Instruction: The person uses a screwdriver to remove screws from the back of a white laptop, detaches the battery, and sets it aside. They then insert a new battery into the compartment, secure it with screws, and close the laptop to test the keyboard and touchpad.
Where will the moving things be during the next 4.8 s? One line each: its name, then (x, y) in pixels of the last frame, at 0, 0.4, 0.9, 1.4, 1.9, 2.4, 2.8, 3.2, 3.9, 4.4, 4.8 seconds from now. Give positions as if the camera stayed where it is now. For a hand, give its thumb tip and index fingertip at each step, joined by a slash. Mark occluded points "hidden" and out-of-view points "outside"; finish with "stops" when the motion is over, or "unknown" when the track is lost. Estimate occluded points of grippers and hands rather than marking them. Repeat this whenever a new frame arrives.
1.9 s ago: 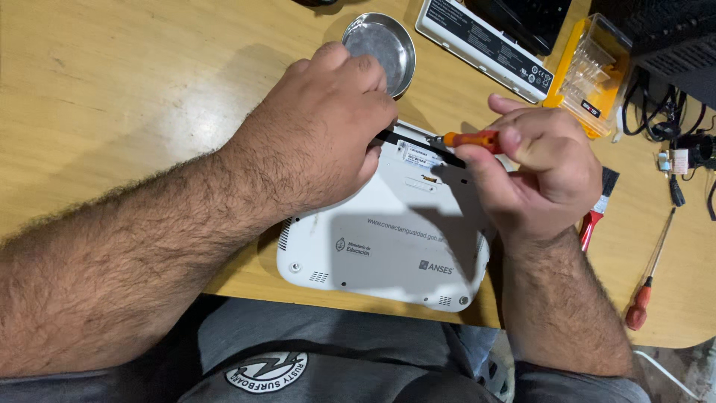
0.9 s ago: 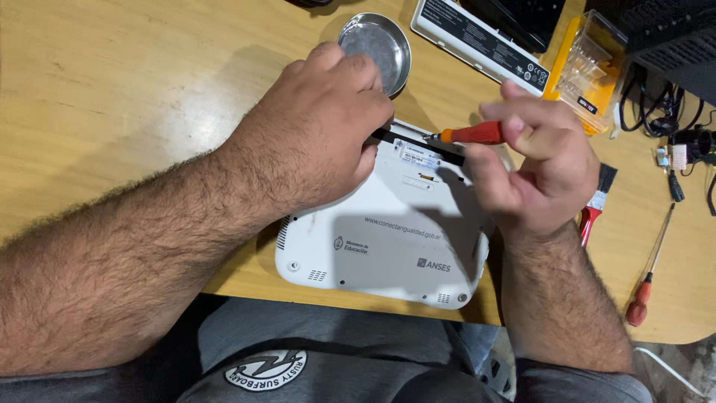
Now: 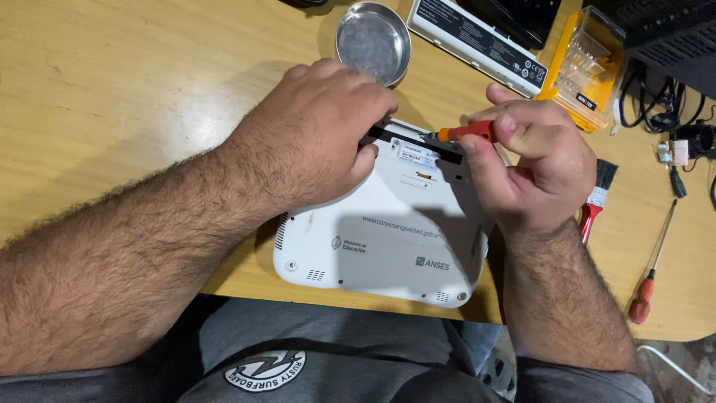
white laptop: (383, 219) (384, 219) (384, 219) (384, 219) (392, 215) (395, 214) (401, 219) stops
small orange screwdriver: (467, 132) (467, 134) (465, 137) (468, 137) (660, 177) (545, 273) (525, 252) (535, 255) (532, 263) (528, 254) (549, 265)
left hand: (365, 149)/(376, 120) (371, 154)/(372, 127) (367, 152)/(369, 127) (372, 154)/(369, 130) (374, 155)/(388, 120) (382, 170)/(398, 135) (399, 225)/(421, 154) outside (407, 374)/(416, 367) (375, 337)/(378, 334) (426, 156)/(429, 161)
right hand: (470, 135)/(504, 144) (468, 136)/(501, 141) (460, 142)/(496, 145) (460, 138)/(500, 146) (636, 182)/(707, 193) (510, 270)/(525, 295) (496, 250)/(514, 271) (501, 251)/(519, 269) (494, 256)/(507, 262) (502, 262)/(509, 277) (517, 133)/(536, 98)

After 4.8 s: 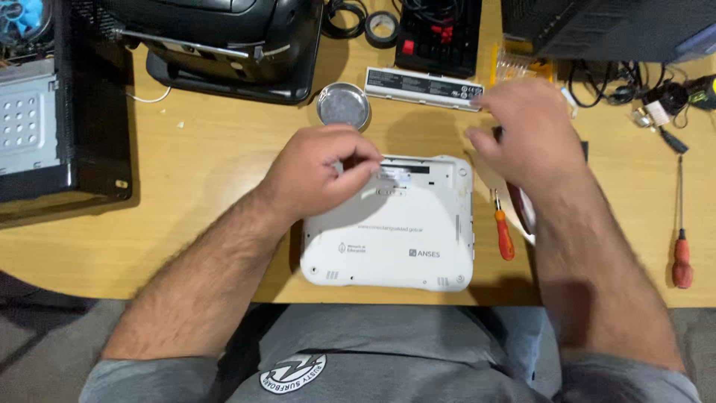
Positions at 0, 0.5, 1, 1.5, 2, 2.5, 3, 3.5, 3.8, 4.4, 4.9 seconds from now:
white laptop battery with black label: (424, 88) (428, 89) (432, 84) (472, 105) (437, 176) (430, 157) (409, 166) (403, 171) (397, 170) stops
left hand: (373, 164)/(378, 167) (365, 155)/(367, 157) (364, 155)/(366, 157) (358, 140)/(331, 77) (372, 165)/(376, 130) (359, 160)/(357, 126) (372, 185)/(365, 160) (364, 189)/(368, 164) (354, 180)/(362, 166) (356, 181)/(357, 171) (355, 185)/(355, 171)
right hand: (468, 135)/(475, 107) (461, 114)/(477, 88) (465, 112)/(487, 86) (513, 141)/(554, 110) (474, 207)/(500, 177) (483, 187)/(531, 135) (470, 180)/(465, 158) (436, 201)/(441, 172) (436, 194)/(434, 171) (433, 190)/(436, 177) (434, 196)/(436, 178)

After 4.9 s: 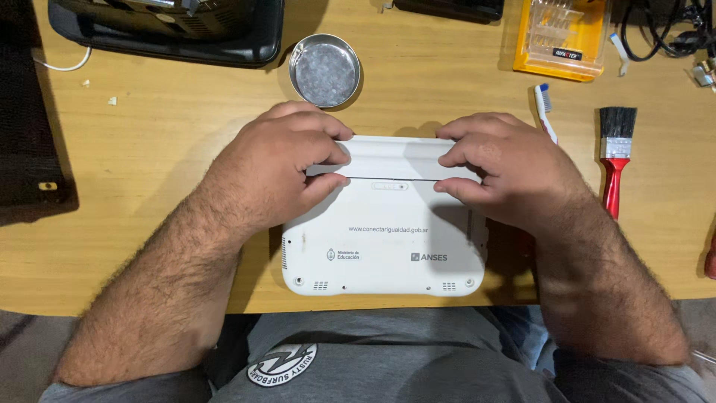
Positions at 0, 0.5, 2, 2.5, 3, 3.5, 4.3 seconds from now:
left hand: (343, 181)/(342, 163) (343, 183)/(344, 160) (347, 172)/(344, 134) (300, 162)/(304, 128) (309, 164)/(308, 131) (320, 162)/(308, 129) (322, 164)/(308, 134)
right hand: (440, 187)/(443, 163) (441, 186)/(445, 170) (425, 177)/(429, 136) (453, 173)/(452, 129) (452, 174)/(457, 131) (442, 151)/(449, 134) (407, 172)/(431, 171)

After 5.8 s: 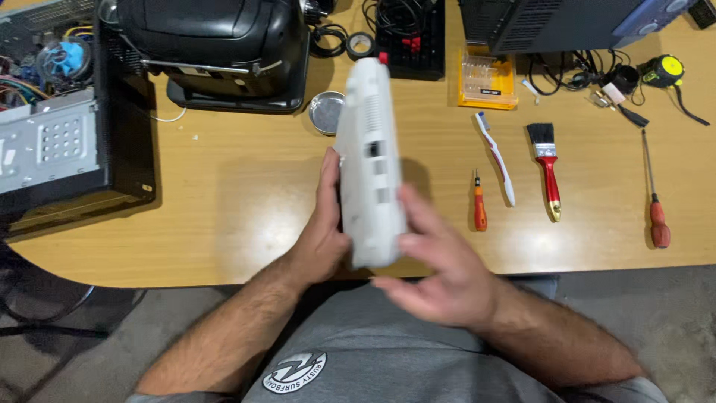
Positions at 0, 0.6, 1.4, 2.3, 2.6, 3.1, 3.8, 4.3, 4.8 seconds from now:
white laptop: (369, 166) (309, 228) (385, 222) (390, 225) (391, 223) (389, 208) (387, 187) stops
left hand: (350, 239)/(334, 148) (246, 258)/(248, 218) (334, 253)/(305, 199) (339, 285)/(326, 236) (335, 278)/(324, 239) (328, 140)/(312, 146) (312, 59)/(297, 90) (363, 264)/(351, 210) (369, 274)/(361, 235)
right hand: (378, 283)/(397, 238) (378, 297)/(369, 230) (445, 293)/(444, 232) (457, 295)/(464, 226) (455, 301)/(477, 216) (453, 294)/(454, 239) (454, 295)/(453, 241) (400, 289)/(414, 214) (396, 286)/(408, 235)

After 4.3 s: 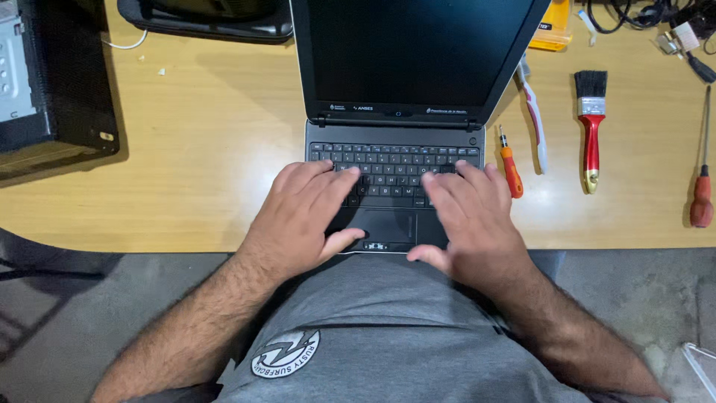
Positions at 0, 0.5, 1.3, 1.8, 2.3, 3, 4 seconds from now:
left hand: (365, 235)/(354, 173) (372, 247)/(364, 202) (374, 240)/(352, 160) (350, 246)/(332, 191) (346, 237)/(329, 192) (349, 253)/(349, 232) (372, 250)/(370, 246)
right hand: (404, 262)/(428, 180) (402, 263)/(419, 204) (404, 225)/(439, 159) (436, 249)/(458, 192) (439, 215)/(463, 158) (406, 263)/(404, 255) (420, 256)/(421, 227)

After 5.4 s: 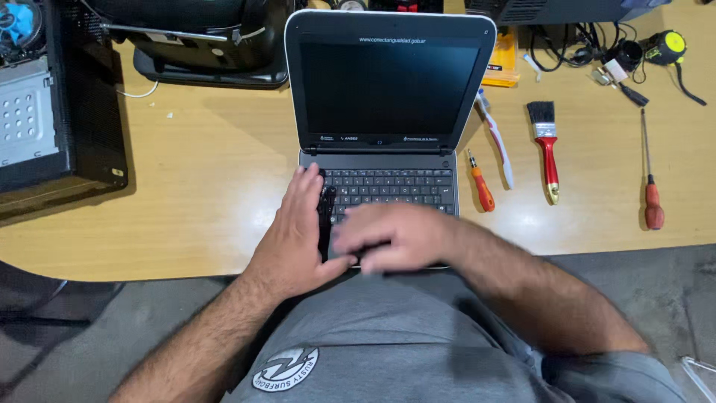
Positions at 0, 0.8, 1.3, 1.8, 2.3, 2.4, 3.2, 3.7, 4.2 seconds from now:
white laptop: (380, 157) (369, 161) (368, 162) (370, 160) (373, 199) (377, 202) (381, 205) stops
left hand: (353, 260)/(322, 177) (354, 265)/(328, 185) (353, 267)/(331, 191) (349, 276)/(328, 190) (348, 283)/(272, 187) (340, 289)/(281, 191) (337, 271)/(336, 237) (202, 219)/(284, 154) (376, 270)/(339, 168)
right hand: (362, 273)/(337, 256) (463, 92)/(378, 108) outside (473, 48)/(473, 4) (500, 197)/(485, 197) (486, 235)/(471, 228) (438, 263)/(442, 258) (584, 242)/(507, 151) (403, 261)/(431, 161)

